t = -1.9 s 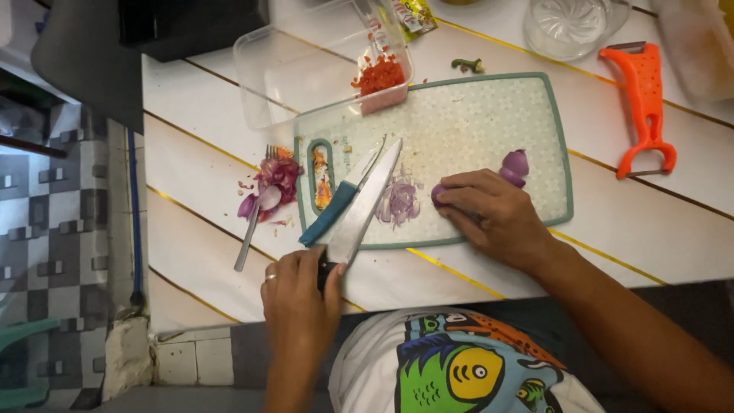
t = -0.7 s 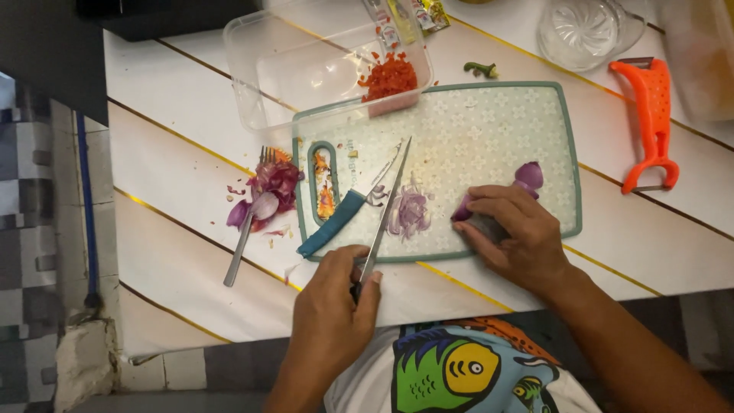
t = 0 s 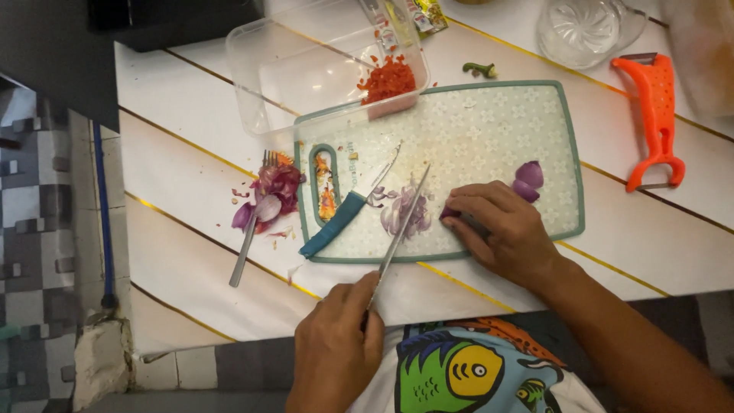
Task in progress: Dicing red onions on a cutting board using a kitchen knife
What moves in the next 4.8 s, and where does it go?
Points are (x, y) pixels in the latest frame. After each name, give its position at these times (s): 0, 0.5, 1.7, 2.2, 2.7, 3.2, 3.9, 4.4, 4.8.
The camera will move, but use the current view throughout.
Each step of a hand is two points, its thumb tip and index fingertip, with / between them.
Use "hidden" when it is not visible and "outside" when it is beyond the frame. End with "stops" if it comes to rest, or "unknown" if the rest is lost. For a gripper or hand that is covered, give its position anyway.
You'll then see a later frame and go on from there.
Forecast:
large black-handled kitchen knife: (390, 252) (409, 252) (322, 201) (310, 178) (304, 185) (414, 255) (422, 235) (430, 237) (432, 234)
left hand: (367, 311)/(374, 275) (396, 312)/(394, 280) (335, 263)/(308, 227) (324, 239)/(301, 217) (325, 240)/(297, 225) (398, 309)/(403, 288) (409, 286)/(412, 267) (412, 297)/(417, 262) (410, 299)/(415, 253)
right hand: (446, 218)/(447, 206) (437, 221)/(439, 208) (418, 209)/(415, 192) (388, 212)/(380, 200) (404, 218)/(401, 210) (443, 225)/(443, 212) stops

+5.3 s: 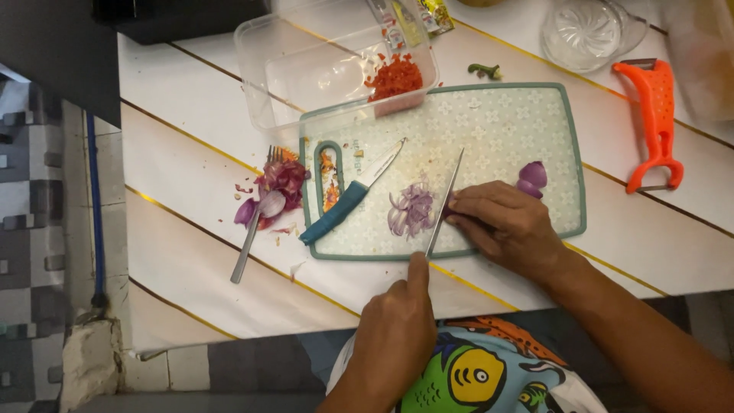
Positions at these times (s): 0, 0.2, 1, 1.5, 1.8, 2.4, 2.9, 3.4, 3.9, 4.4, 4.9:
left hand: (413, 301)/(419, 253) (408, 302)/(419, 257) (416, 287)/(420, 251) (416, 290)/(421, 246) (414, 294)/(420, 248) (415, 286)/(414, 251) (417, 288)/(421, 248) (416, 291)/(420, 249) (407, 293)/(418, 256) (420, 279)/(418, 250) (417, 288)/(419, 249)

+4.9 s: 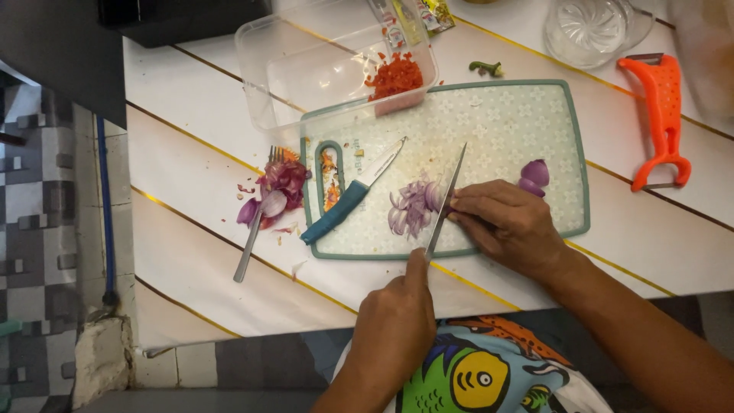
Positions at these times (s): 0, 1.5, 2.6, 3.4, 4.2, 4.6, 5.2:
large black-handled kitchen knife: (437, 231) (429, 235) (414, 248) (432, 235) (427, 234) (422, 237) (419, 238)
left hand: (418, 291)/(421, 251) (418, 280)/(417, 252) (404, 295)/(403, 270) (414, 288)/(418, 257) (408, 287)/(412, 256) (407, 281)/(412, 257) (411, 280)/(410, 234)

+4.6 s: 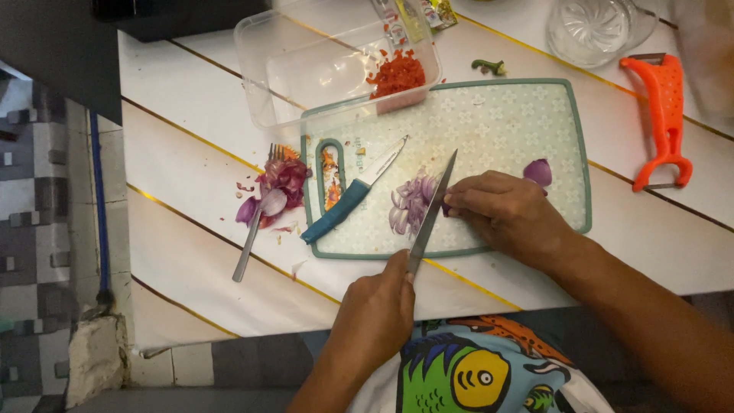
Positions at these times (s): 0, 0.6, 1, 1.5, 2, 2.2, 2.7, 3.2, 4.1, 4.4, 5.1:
left hand: (408, 281)/(412, 257) (412, 280)/(411, 234) (402, 294)/(409, 235) (411, 285)/(408, 232) (409, 285)/(408, 232) (412, 286)/(409, 233) (402, 292)/(413, 228) (398, 299)/(408, 236) (408, 295)/(411, 238) (405, 294)/(415, 235) (406, 293)/(406, 235)

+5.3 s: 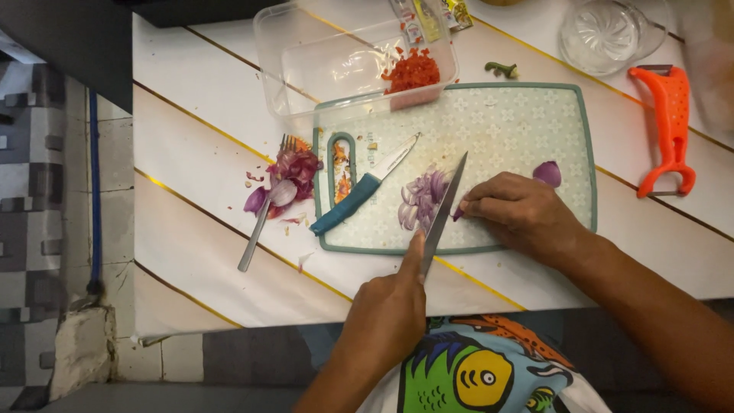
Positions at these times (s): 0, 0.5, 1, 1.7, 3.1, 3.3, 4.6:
large black-handled kitchen knife: (434, 236) (420, 261) (438, 241) (441, 235) (420, 262) (422, 259) (435, 243)
left hand: (419, 286)/(419, 232) (408, 309)/(409, 252) (415, 297)/(422, 239) (415, 290)/(428, 233) (399, 313)/(409, 253) (403, 310)/(406, 251) (404, 292)/(425, 236)

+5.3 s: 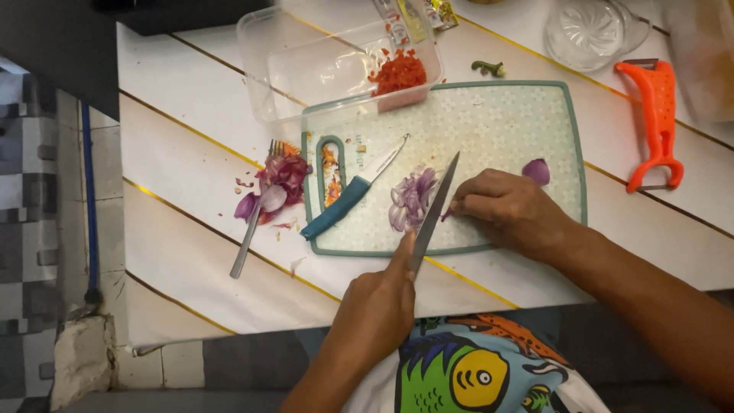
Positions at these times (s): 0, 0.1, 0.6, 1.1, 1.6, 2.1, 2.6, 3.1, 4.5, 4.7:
large black-handled kitchen knife: (424, 234) (426, 238) (427, 241) (427, 237) (425, 239) (427, 238) (426, 240) (425, 237) (413, 246) (418, 243)
left hand: (410, 283)/(410, 231) (411, 285)/(412, 231) (406, 292)/(414, 236) (395, 295)/(416, 230) (407, 286)/(410, 233) (407, 291)/(412, 236) (399, 293)/(413, 237) (411, 284)/(411, 232) (401, 288)/(404, 238) (403, 283)/(407, 234)

